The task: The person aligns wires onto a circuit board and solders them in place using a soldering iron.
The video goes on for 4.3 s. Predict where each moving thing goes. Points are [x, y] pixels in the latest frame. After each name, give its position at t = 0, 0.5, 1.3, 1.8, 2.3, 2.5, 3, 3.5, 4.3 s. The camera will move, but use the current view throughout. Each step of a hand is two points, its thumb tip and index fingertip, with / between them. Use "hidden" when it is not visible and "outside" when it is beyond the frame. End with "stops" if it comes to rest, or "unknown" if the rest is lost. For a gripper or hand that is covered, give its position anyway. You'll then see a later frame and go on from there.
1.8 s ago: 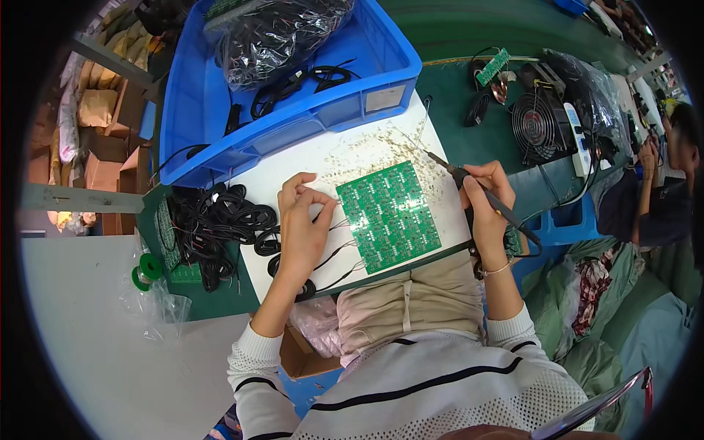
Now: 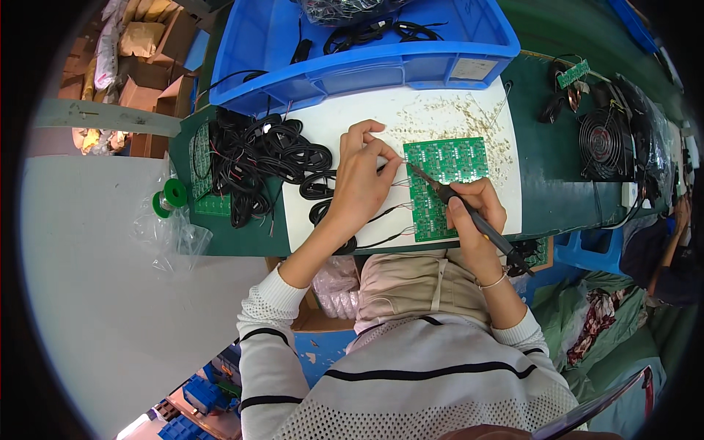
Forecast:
soldering iron: [464, 208] [463, 209] [463, 213] [461, 214] [453, 219] [458, 218] [464, 208] [463, 209] [456, 215]
right hand: [451, 199]/[454, 192] [448, 203]/[451, 194] [448, 209]/[453, 197] [446, 207]/[452, 197] [443, 211]/[446, 198] [446, 212]/[450, 197] [449, 200]/[453, 190] [449, 201]/[453, 192] [443, 205]/[448, 195]

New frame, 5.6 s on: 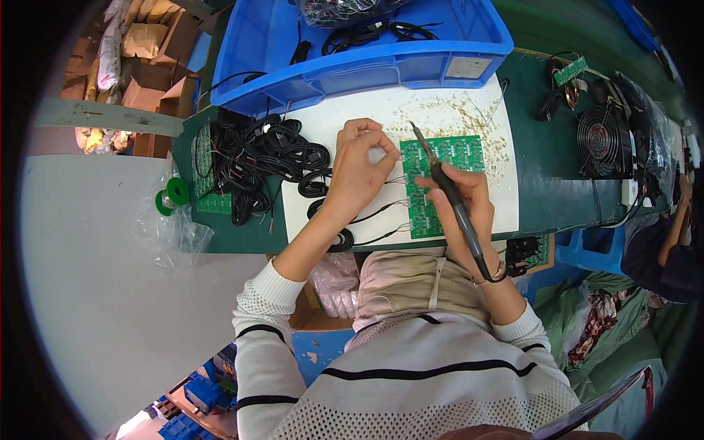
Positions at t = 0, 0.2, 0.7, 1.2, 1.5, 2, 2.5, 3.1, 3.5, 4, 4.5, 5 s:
soldering iron: [450, 194] [438, 184] [440, 182] [441, 182] [450, 184] [477, 187] [543, 189] [537, 185] [537, 186] [471, 200] [461, 197] [459, 196]
right hand: [433, 190]/[443, 173] [417, 179]/[430, 156] [418, 177]/[431, 155] [420, 175]/[433, 154] [431, 173]/[442, 155] [464, 170]/[471, 158] [534, 163]/[533, 164] [528, 161]/[526, 163] [528, 162]/[526, 161] [461, 185]/[460, 180] [447, 183]/[448, 179] [444, 182]/[445, 178]

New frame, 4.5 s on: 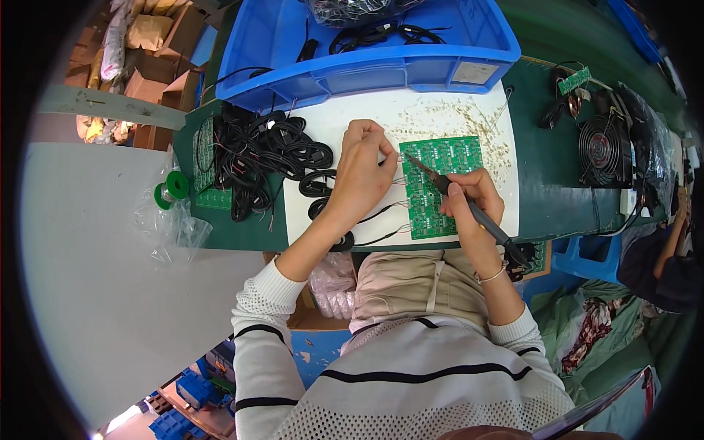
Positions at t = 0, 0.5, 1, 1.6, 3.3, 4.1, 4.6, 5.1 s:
soldering iron: [462, 200] [460, 200] [460, 199] [462, 197] [461, 199] [477, 203] stops
right hand: [449, 186]/[450, 183] [446, 186]/[447, 181] [446, 185]/[447, 182] [451, 184]/[452, 178] [446, 187]/[448, 182] [468, 190]/[467, 183] [471, 184]/[470, 177] [474, 184]/[473, 179]

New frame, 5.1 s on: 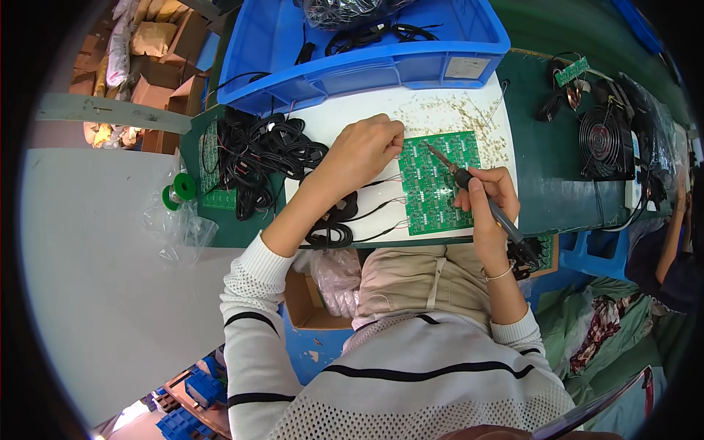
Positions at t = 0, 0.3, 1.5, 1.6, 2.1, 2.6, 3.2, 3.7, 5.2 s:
soldering iron: [479, 195] [483, 194] [482, 194] [482, 194] [481, 194] [481, 194] [485, 196] [490, 205] [447, 220]
coiled black cable: [308, 181] [311, 180] [311, 183] [311, 183] [313, 182] [318, 182] [323, 181] stops
coiled black cable: [253, 199] [253, 199] [253, 199] [253, 199] [253, 199] [253, 199] [264, 202] [259, 176] [325, 210]

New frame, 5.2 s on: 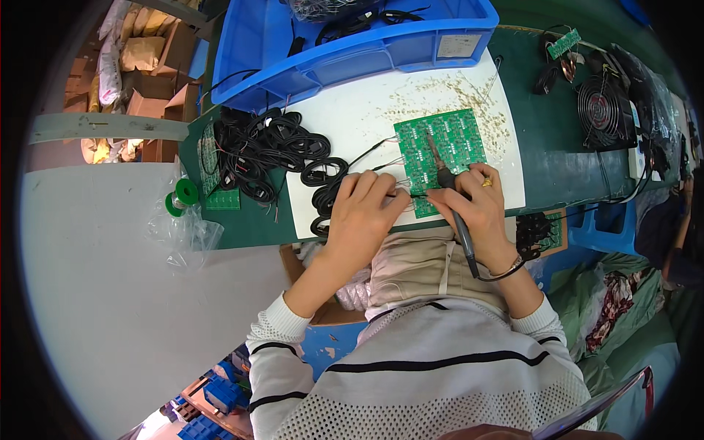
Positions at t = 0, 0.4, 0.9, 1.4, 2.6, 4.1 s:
soldering iron: [452, 200] [461, 197] [459, 198] [460, 197] [457, 193] [510, 185]
left hand: [393, 208]/[402, 195] [421, 202]/[420, 193] [423, 204]/[424, 199] [420, 196]/[421, 195] [421, 194]/[421, 188] [406, 173]/[405, 174]
right hand: [435, 201]/[439, 196] [440, 199]/[445, 191] [435, 199]/[440, 193] [431, 200]/[439, 194] [429, 196]/[435, 188] [494, 175]/[501, 155]

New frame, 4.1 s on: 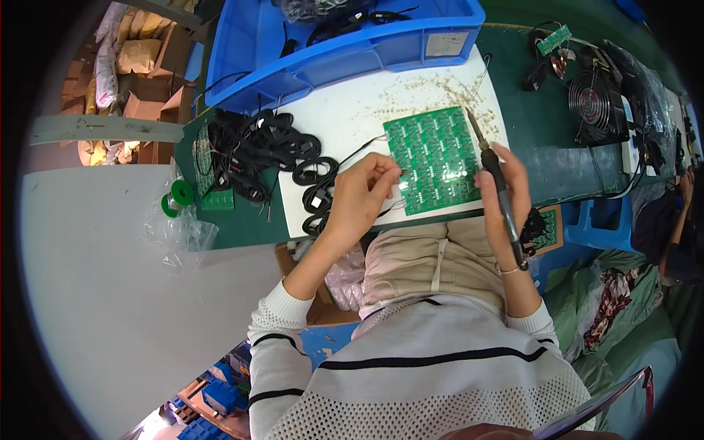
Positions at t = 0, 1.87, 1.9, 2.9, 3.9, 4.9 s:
soldering iron: [497, 183] [475, 228] [474, 228] [479, 245] [477, 251] [475, 245]
left hand: [394, 174]/[393, 175] [400, 184]/[394, 179] [400, 184]/[394, 179] [406, 203]/[401, 199] unknown
right hand: [481, 174]/[487, 153] [467, 216]/[468, 208] [466, 217]/[467, 208] [470, 234]/[469, 228] [467, 240]/[468, 232] [466, 232]/[467, 227]

